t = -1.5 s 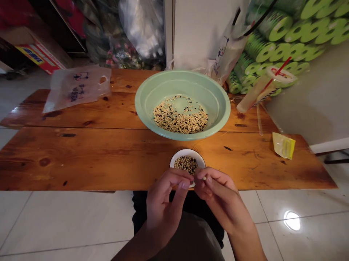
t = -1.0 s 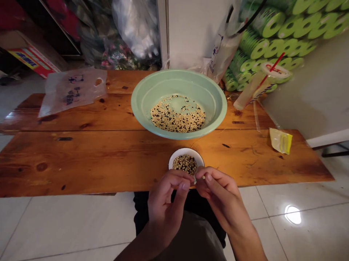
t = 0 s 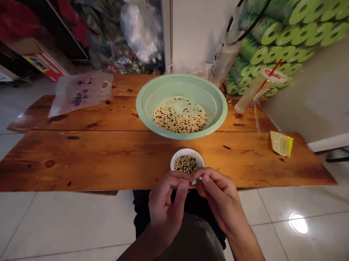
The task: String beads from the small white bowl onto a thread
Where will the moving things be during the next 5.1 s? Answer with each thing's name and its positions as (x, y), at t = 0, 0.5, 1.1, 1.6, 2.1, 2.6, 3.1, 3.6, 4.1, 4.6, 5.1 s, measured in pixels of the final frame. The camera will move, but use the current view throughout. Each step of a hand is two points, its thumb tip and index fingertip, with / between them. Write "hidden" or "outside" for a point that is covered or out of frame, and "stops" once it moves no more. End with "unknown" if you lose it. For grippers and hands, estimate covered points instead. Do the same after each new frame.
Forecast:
thin thread with strung beads: (197, 179) (198, 170) (197, 165) (198, 172) (196, 167) (203, 166) (198, 167) (198, 169) (194, 172) (192, 173) (194, 180)
left hand: (184, 183)/(189, 189) (191, 173)/(194, 179) (170, 169)/(173, 159) (190, 177)/(190, 182) (182, 173)/(183, 183) (140, 183)/(139, 194) (145, 199)/(145, 211) (142, 187)/(140, 203) (144, 183)/(147, 195) (182, 177)/(181, 186) (183, 182)/(185, 190)
right hand: (202, 175)/(193, 178) (200, 171)/(196, 171) (202, 168)/(196, 166) (202, 172)/(197, 173) (200, 165)/(196, 165) (207, 164)/(203, 167) (202, 167)/(198, 169) (199, 169)/(197, 173) (197, 168)/(193, 175) (195, 175)/(192, 170) (199, 179)/(195, 176)

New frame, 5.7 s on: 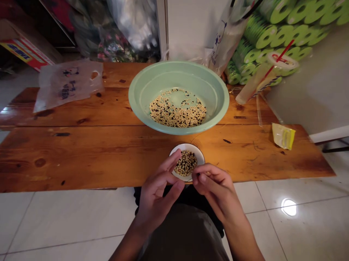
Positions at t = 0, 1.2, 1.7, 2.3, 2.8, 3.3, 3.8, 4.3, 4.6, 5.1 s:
thin thread with strung beads: (195, 177) (196, 180) (195, 181) (191, 182) (197, 165) (193, 172) (201, 172) (193, 176) stops
left hand: (181, 182)/(183, 191) (182, 184)/(185, 192) (181, 184)/(184, 190) (184, 183)/(187, 187) (180, 168)/(181, 160) (186, 176)/(189, 181) (179, 177)/(184, 183) (182, 183)/(187, 187) (183, 183)/(186, 191) (184, 180)/(188, 188)
right hand: (198, 175)/(194, 174) (199, 178)/(195, 176) (197, 180)/(194, 177) (192, 183)/(188, 183) (199, 167)/(197, 170) (195, 172)/(194, 179) (199, 170)/(200, 177) (195, 176)/(192, 174) stops

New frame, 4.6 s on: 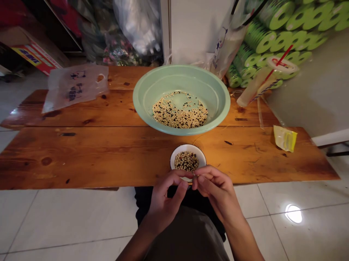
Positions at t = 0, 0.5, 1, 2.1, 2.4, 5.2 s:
thin thread with strung beads: (195, 175) (195, 177) (191, 177) (199, 170) (198, 161) hidden
left hand: (184, 183)/(188, 190) (185, 179)/(189, 187) (186, 178)/(188, 185) (195, 172)/(197, 177) (196, 166)/(199, 167) unknown
right hand: (198, 177)/(194, 175) (198, 176)/(196, 175) (197, 179)/(189, 177) (199, 170)/(200, 176) (199, 163)/(197, 168) unknown

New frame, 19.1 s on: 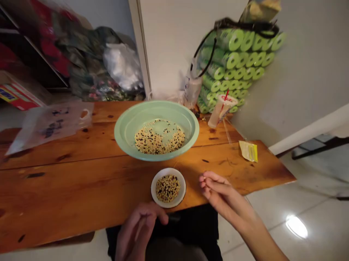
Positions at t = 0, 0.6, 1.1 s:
thin thread with strung beads: (201, 181) (178, 171) (185, 151)
left hand: (152, 209)/(162, 220) (160, 177)/(160, 181) (164, 163)/(167, 164)
right hand: (206, 181)/(205, 174) (182, 171)/(179, 169) (187, 153)/(188, 150)

